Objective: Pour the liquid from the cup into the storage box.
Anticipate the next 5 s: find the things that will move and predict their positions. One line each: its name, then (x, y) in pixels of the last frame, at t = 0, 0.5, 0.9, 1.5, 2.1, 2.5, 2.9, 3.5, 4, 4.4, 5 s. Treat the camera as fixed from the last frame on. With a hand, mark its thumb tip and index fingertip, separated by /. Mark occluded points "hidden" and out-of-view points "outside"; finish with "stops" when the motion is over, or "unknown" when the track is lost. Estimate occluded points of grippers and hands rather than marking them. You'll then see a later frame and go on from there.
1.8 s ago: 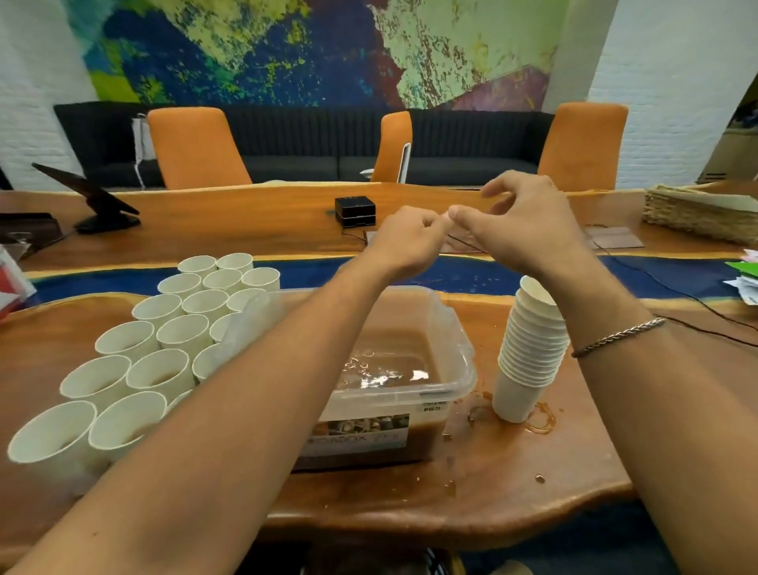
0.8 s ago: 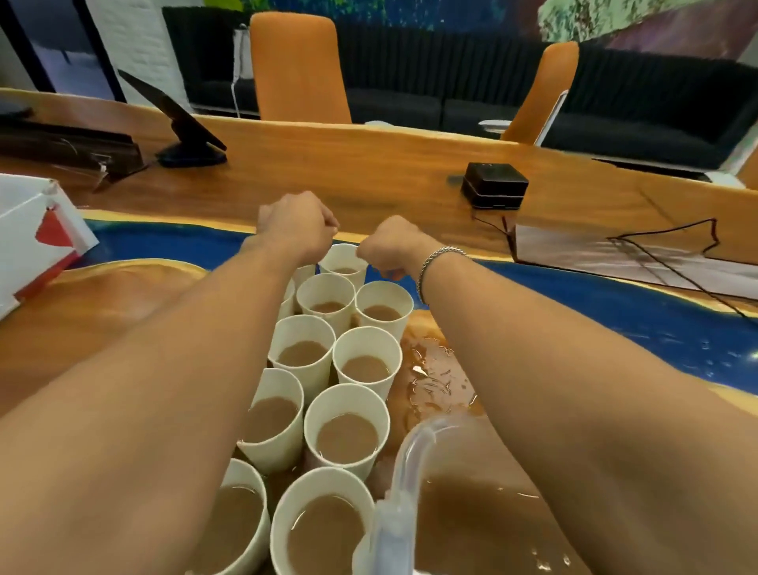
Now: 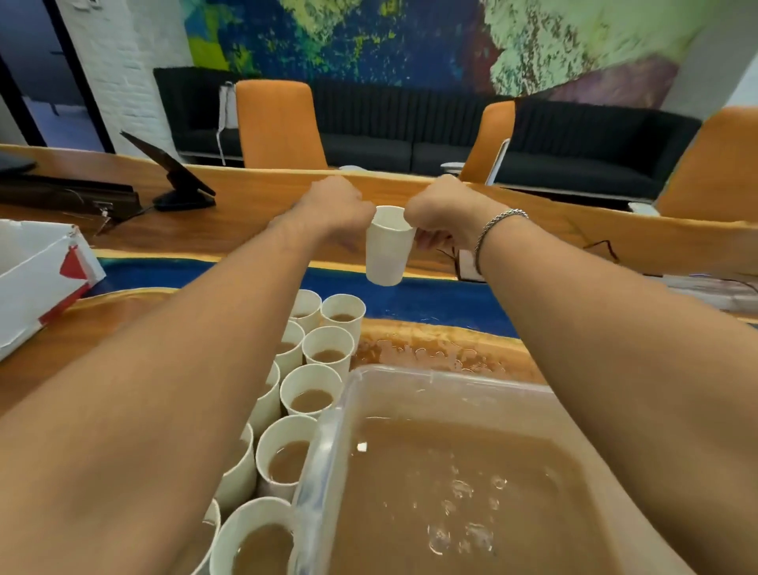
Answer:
white paper cup: (388, 245) (532, 311) (594, 396) (536, 392) (520, 405) (517, 403) (516, 399) (515, 396) (514, 393) (513, 390) (508, 390)
left hand: (367, 207)/(364, 228) (505, 243)/(493, 262) (565, 320)/(555, 361) (443, 374)/(444, 363) (448, 387)/(457, 363) (447, 387)/(456, 364) (442, 385)/(455, 364) (442, 386)/(454, 362) stops
right hand: (415, 212)/(412, 228) (537, 274)/(535, 271) (555, 416)/(570, 343) (513, 453)/(539, 367) (511, 474)/(539, 399) (508, 473)/(537, 395) (513, 469)/(539, 392) (513, 471)/(542, 387) (520, 469)/(544, 388) stops

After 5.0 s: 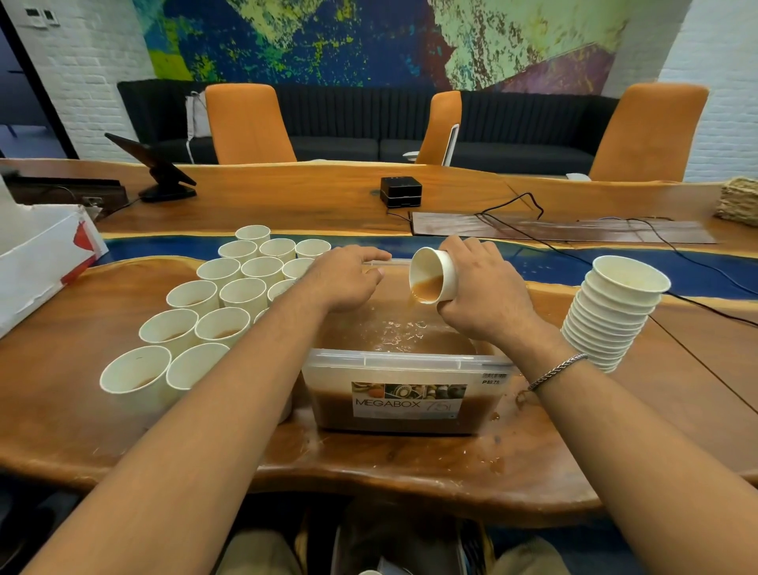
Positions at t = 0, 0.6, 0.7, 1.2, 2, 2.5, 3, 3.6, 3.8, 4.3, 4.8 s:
white paper cup: (432, 276) (430, 279) (431, 278) (429, 272) (430, 253) (577, 192) (625, 246) (636, 273) stops
left hand: (381, 266)/(390, 253) (381, 264)/(389, 251) (380, 265)/(389, 252) (380, 265)/(389, 252) (390, 220)/(400, 240) (575, 113)/(580, 150) (629, 191)/(649, 204) (442, 155)/(452, 172) (349, 169)/(357, 174) (235, 222)/(228, 224) (238, 217)/(232, 216)
right hand: (434, 306)/(440, 248) (435, 306)/(436, 249) (437, 304)/(438, 248) (436, 298)/(433, 239) (412, 289)/(439, 230) (574, 159)/(602, 143) (613, 237)/(652, 195) (440, 167)/(453, 154) (344, 174)/(351, 172) (279, 218)/(276, 230) (283, 209)/(277, 217)

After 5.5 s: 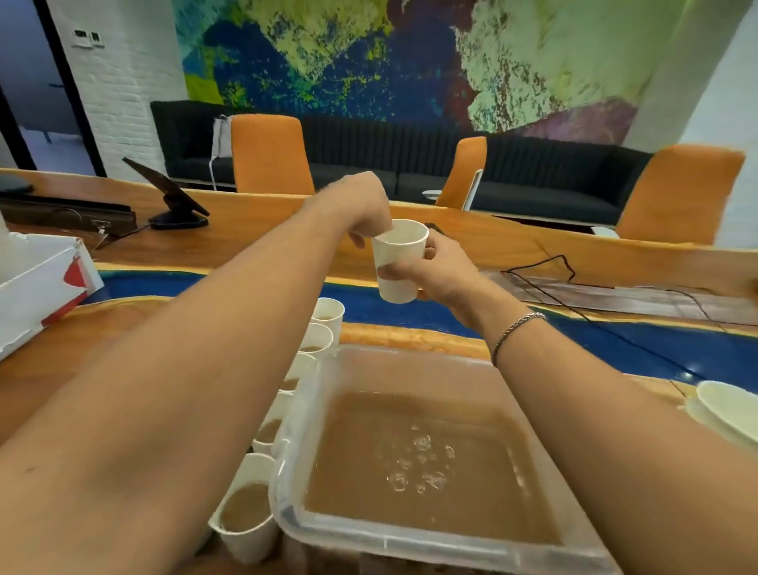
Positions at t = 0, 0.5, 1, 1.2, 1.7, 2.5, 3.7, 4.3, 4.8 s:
white paper cup: (399, 261) (486, 345) (475, 369) (477, 364) (478, 368) (473, 373) stops
left hand: (385, 224)/(384, 227) (430, 287)/(430, 306) (403, 349)/(413, 350) (394, 352)/(410, 346) (395, 352)/(411, 344) (402, 355)/(411, 343) (406, 357)/(411, 343) stops
right hand: (378, 268)/(397, 234) (466, 361)/(487, 307) (458, 394)/(476, 335) (461, 398)/(479, 334) (457, 412)/(476, 348) stops

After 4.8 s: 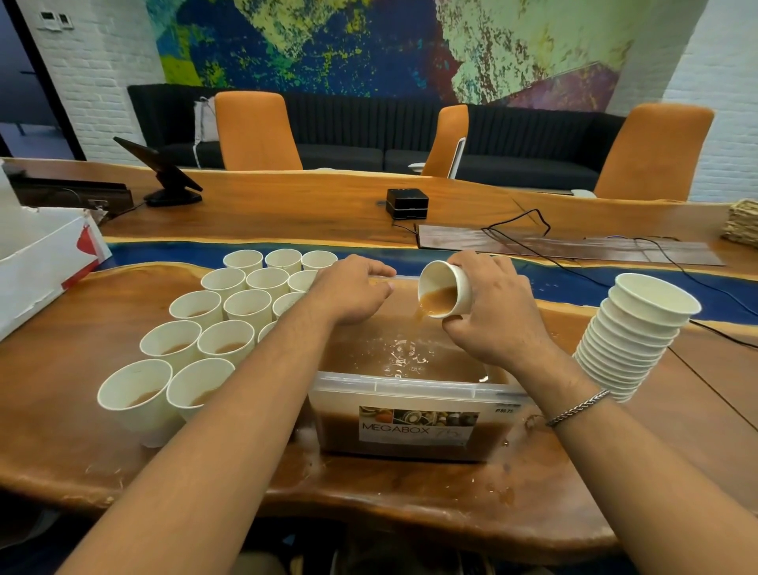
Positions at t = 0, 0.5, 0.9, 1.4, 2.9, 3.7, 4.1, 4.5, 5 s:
white paper cup: (444, 289) (444, 289) (442, 289) (443, 292) (535, 220) (655, 301) hidden hidden hidden
stack of white paper cups: (625, 346) (625, 346) (625, 346) (625, 346) (625, 346) (625, 346) (640, 358) (717, 389) outside
left hand: (391, 280)/(395, 270) (390, 280)/(395, 270) (391, 279)/(396, 270) (391, 278)/(396, 269) (496, 162)/(519, 181) (654, 225)/(630, 237) (656, 277)/(625, 288) (703, 305)/(698, 315) (701, 490)/(647, 451)
right hand: (437, 315)/(446, 260) (441, 316)/(445, 264) (443, 316)/(445, 260) (450, 317)/(444, 264) (511, 219)/(551, 163) (637, 325)/(689, 248) (579, 401)/(595, 362) (627, 425)/(653, 375) outside/(605, 530)

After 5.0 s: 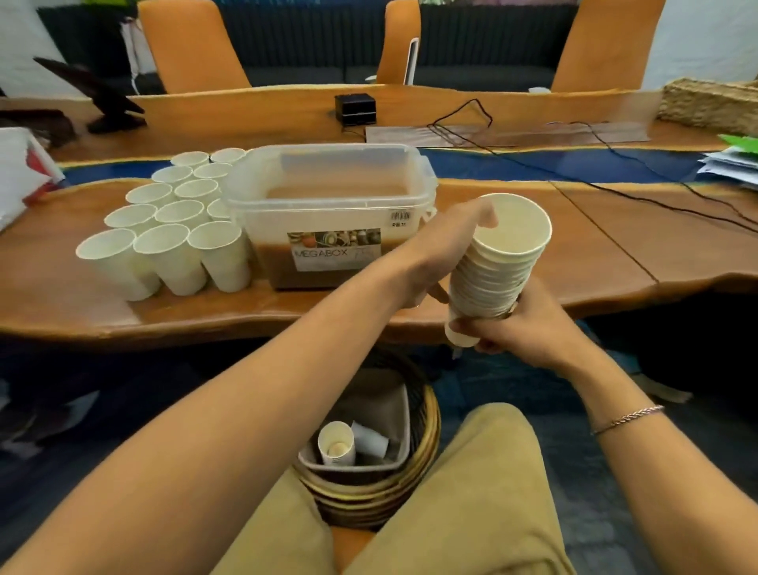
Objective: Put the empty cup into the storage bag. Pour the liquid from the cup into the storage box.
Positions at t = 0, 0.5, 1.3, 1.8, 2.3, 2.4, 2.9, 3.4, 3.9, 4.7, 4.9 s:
stack of white paper cups: (493, 270) (435, 336) (371, 408) (378, 442) (372, 468) (378, 475) (379, 471) (378, 448) stops
left hand: (497, 220)/(485, 222) (433, 302)/(434, 303) (357, 386)/(361, 393) (335, 435)/(350, 416) (343, 445)/(343, 445) (347, 438)/(347, 441) (336, 433)/(340, 430) (348, 403)/(348, 397) (309, 234)/(312, 233) (234, 112)/(238, 118) (243, 136)/(246, 145)
right hand: (457, 328)/(463, 285) (422, 387)/(414, 347) (374, 375)/(367, 401) (356, 411)/(360, 421) (358, 440)/(358, 443) (362, 452)/(362, 456) (370, 438)/(366, 430) (357, 391)/(350, 380) (314, 207)/(295, 214) (261, 95)/(262, 107) (267, 121)/(274, 125)

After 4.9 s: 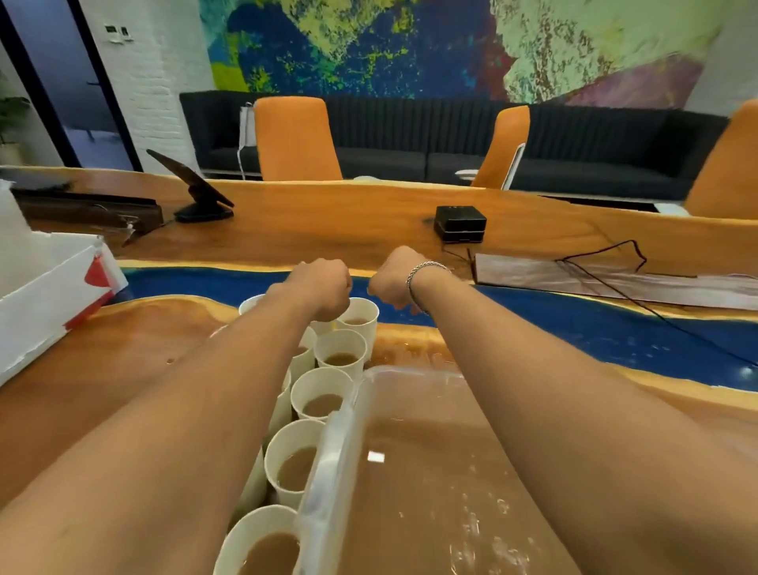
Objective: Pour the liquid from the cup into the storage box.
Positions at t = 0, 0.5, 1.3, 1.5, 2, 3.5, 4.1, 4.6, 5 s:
white paper cup: (358, 318) (361, 322) (503, 275) (554, 346) (540, 429) (540, 465) (539, 462) (539, 461) (539, 455)
left hand: (335, 291)/(337, 306) (344, 299)/(351, 302) (481, 206)/(477, 219) (520, 205)/(505, 246) (445, 391)/(463, 384) (470, 375)/(445, 433) (462, 389)/(461, 435) (450, 395)/(453, 368) (441, 397)/(452, 366)
right hand: (374, 285)/(383, 295) (391, 290)/(395, 297) (449, 292)/(483, 235) (493, 367)/(517, 295) (512, 487)/(530, 398) (528, 513)/(548, 447) (532, 512)/(546, 433) (539, 505)/(547, 422) (548, 500)/(549, 413)

